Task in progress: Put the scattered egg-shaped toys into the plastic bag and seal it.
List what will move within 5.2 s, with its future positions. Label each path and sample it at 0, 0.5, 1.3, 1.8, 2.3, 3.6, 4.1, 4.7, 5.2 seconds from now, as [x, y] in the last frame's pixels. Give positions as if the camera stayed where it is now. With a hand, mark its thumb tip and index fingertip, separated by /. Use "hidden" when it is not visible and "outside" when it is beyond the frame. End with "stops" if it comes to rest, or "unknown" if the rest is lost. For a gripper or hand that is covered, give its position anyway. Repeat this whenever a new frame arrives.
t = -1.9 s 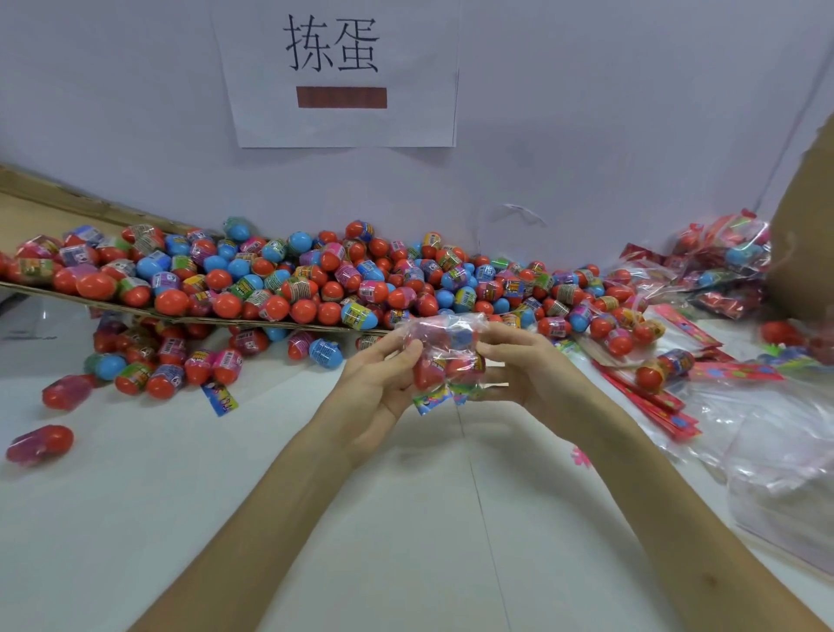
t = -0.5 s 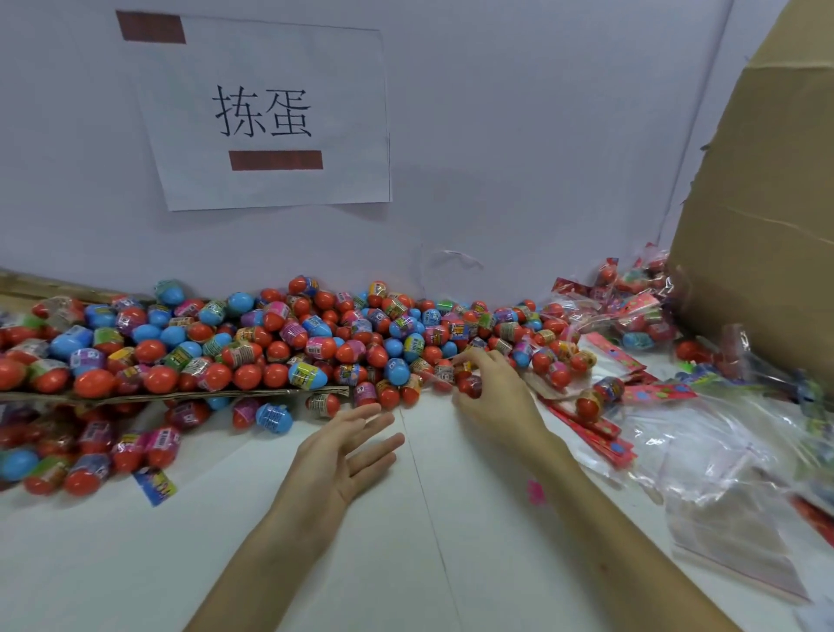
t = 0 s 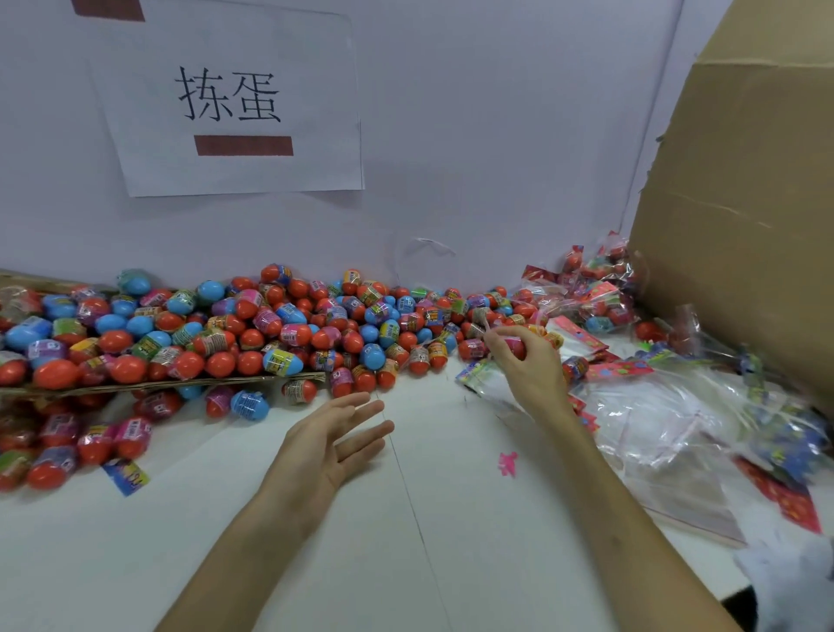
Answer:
clear bag with pink-red header: hidden [602, 301] [591, 304] [540, 242] [373, 366] [420, 339] [435, 324] [425, 335] [404, 354]
empty clear bag with red header: hidden hidden [595, 306] [545, 244] [340, 404] [379, 440] [361, 442] stops
red toy egg with pink wrapper: [512, 347] [552, 327] [565, 295] [576, 269] [443, 377] [475, 368] [493, 355] [477, 365] [466, 364]
left hand: [349, 414]/[367, 400] [351, 410]/[368, 398] [355, 411]/[371, 403] [370, 394]/[377, 384] [370, 390]/[368, 370] [408, 427]/[392, 389] [396, 398]/[347, 359] [411, 407]/[389, 384] [362, 372]/[389, 393]
right hand: [484, 330]/[486, 334] [541, 333]/[556, 320] [566, 330]/[571, 335] [556, 247]/[551, 254] [418, 346]/[411, 364] [446, 343]/[436, 339] [468, 333]/[460, 327] [453, 337]/[450, 347] [429, 365]/[424, 344]

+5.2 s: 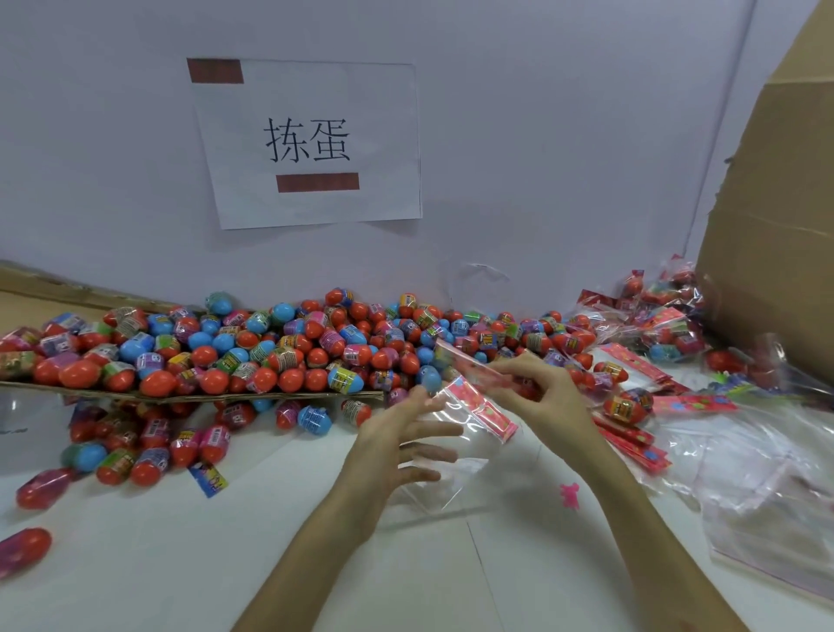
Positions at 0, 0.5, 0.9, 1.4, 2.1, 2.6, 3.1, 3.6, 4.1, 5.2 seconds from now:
clear bag with pink-red header: [463, 375] [424, 391] [411, 387] [434, 363] [352, 379] [358, 383] [389, 390] [349, 395] stops
red toy egg with pink wrapper: [524, 387] [565, 377] hidden hidden [449, 399] [411, 405] [429, 395] [392, 392] [387, 396] [384, 392]
left hand: [423, 390]/[447, 413] [410, 414]/[414, 413] [397, 397]/[401, 409] [448, 398]/[414, 370] [361, 394]/[390, 384] [387, 392]/[404, 382] [425, 404]/[445, 410] [383, 398]/[408, 391] [379, 399]/[401, 393] [374, 396]/[399, 392]
right hand: [486, 387]/[481, 365] [549, 358]/[542, 352] [427, 412]/[425, 427] [439, 412]/[446, 405] [422, 411]/[435, 384] [421, 418]/[419, 393] [435, 407]/[465, 408] [484, 369]/[495, 343] [461, 369]/[493, 363] [455, 368]/[469, 363]

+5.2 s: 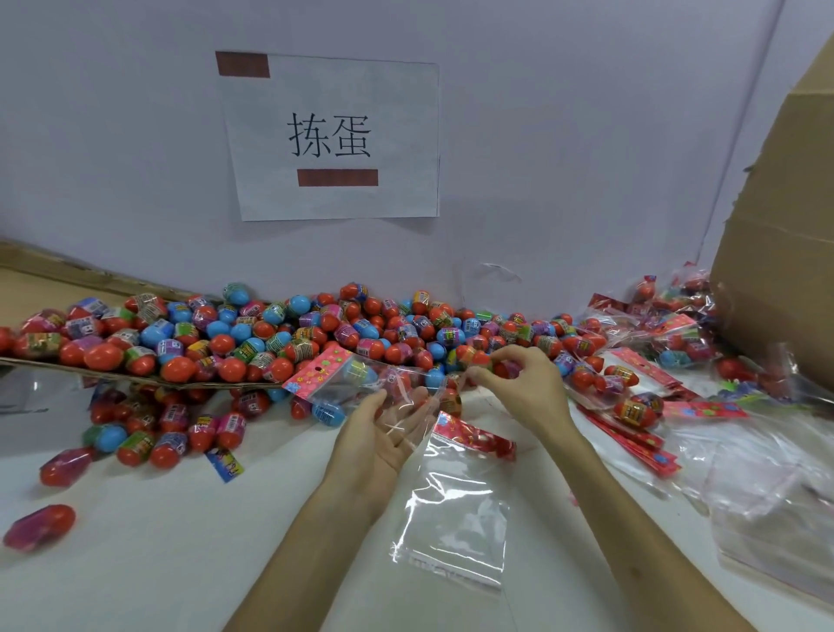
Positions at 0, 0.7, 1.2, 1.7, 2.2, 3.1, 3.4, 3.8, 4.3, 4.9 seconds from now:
red toy egg with green wrapper: [502, 369] [418, 406] [410, 400] [397, 404] [403, 402] stops
red toy egg with purple-yellow wrapper: hidden hidden hidden [504, 395] [551, 342] [550, 320] [586, 264] [625, 199] [519, 340] [570, 348]
right hand: [468, 366]/[482, 362] [420, 418]/[418, 372] [423, 412]/[418, 371] [509, 370]/[529, 344] [533, 343]/[519, 331] [538, 321]/[513, 315] [553, 282]/[535, 264] [587, 238]/[558, 204] [478, 349]/[470, 320] [543, 364]/[560, 304]

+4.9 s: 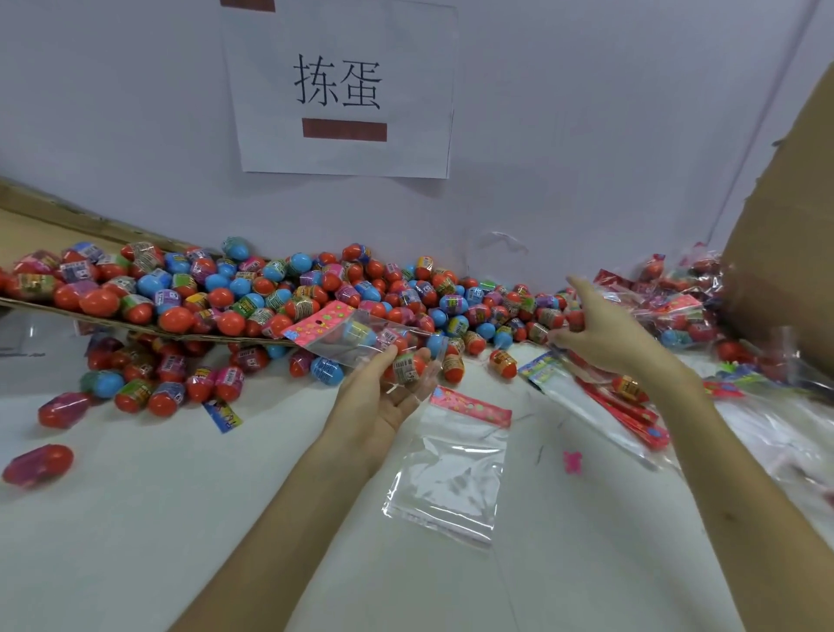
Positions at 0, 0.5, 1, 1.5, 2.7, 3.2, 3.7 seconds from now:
red toy egg with green wrapper: [408, 367] [411, 370] [407, 369] [411, 376] hidden hidden [392, 358]
red toy egg with purple-yellow wrapper: [573, 321] [532, 331] [448, 352] [434, 362] hidden hidden [423, 355]
green perforated plastic tray: hidden [5, 540] [5, 540] [5, 540] [5, 540] [35, 535] [121, 488]
right hand: [545, 334]/[567, 276] [522, 301]/[521, 317] [443, 363]/[448, 340] [444, 369]/[447, 357] [351, 413]/[319, 397] [231, 484]/[201, 504] [478, 289]/[452, 276]

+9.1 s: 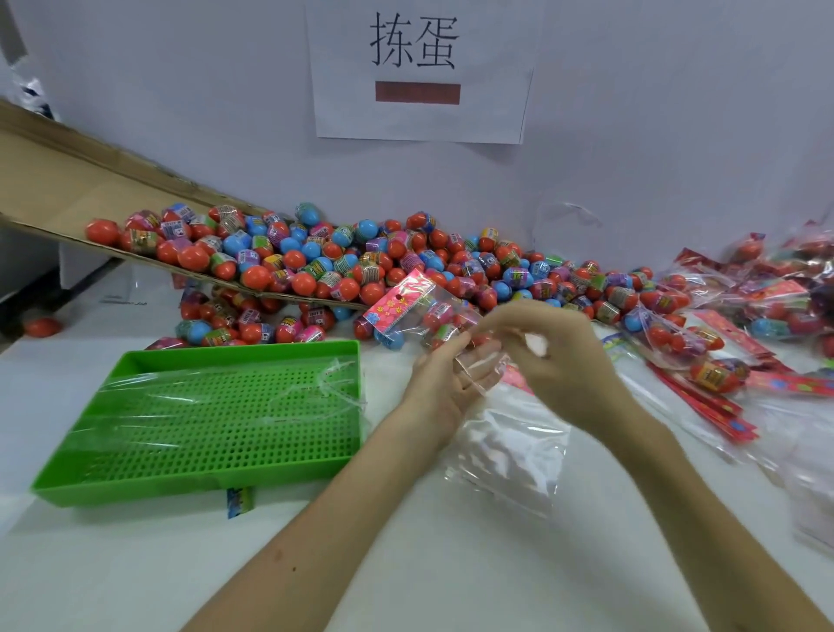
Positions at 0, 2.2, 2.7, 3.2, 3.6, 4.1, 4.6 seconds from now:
clear bag with pink-red header: [434, 319] hidden hidden [431, 319] [436, 316] [451, 321] [430, 315]
red toy egg with pink wrapper: [438, 315] hidden hidden [440, 314] [435, 311] [450, 309] [421, 305]
red toy egg with green wrapper: [443, 336] hidden hidden [447, 334] [445, 326] [458, 329] [429, 317]
red toy egg with purple-yellow wrapper: [467, 323] hidden hidden [472, 329] [470, 318] [478, 315] [453, 303]
right hand: [506, 338]/[474, 330] [279, 338]/[266, 332] [340, 331]/[341, 326] [486, 247]/[479, 264] [513, 327]/[524, 308] [508, 326]/[509, 308] [518, 340]/[513, 317]

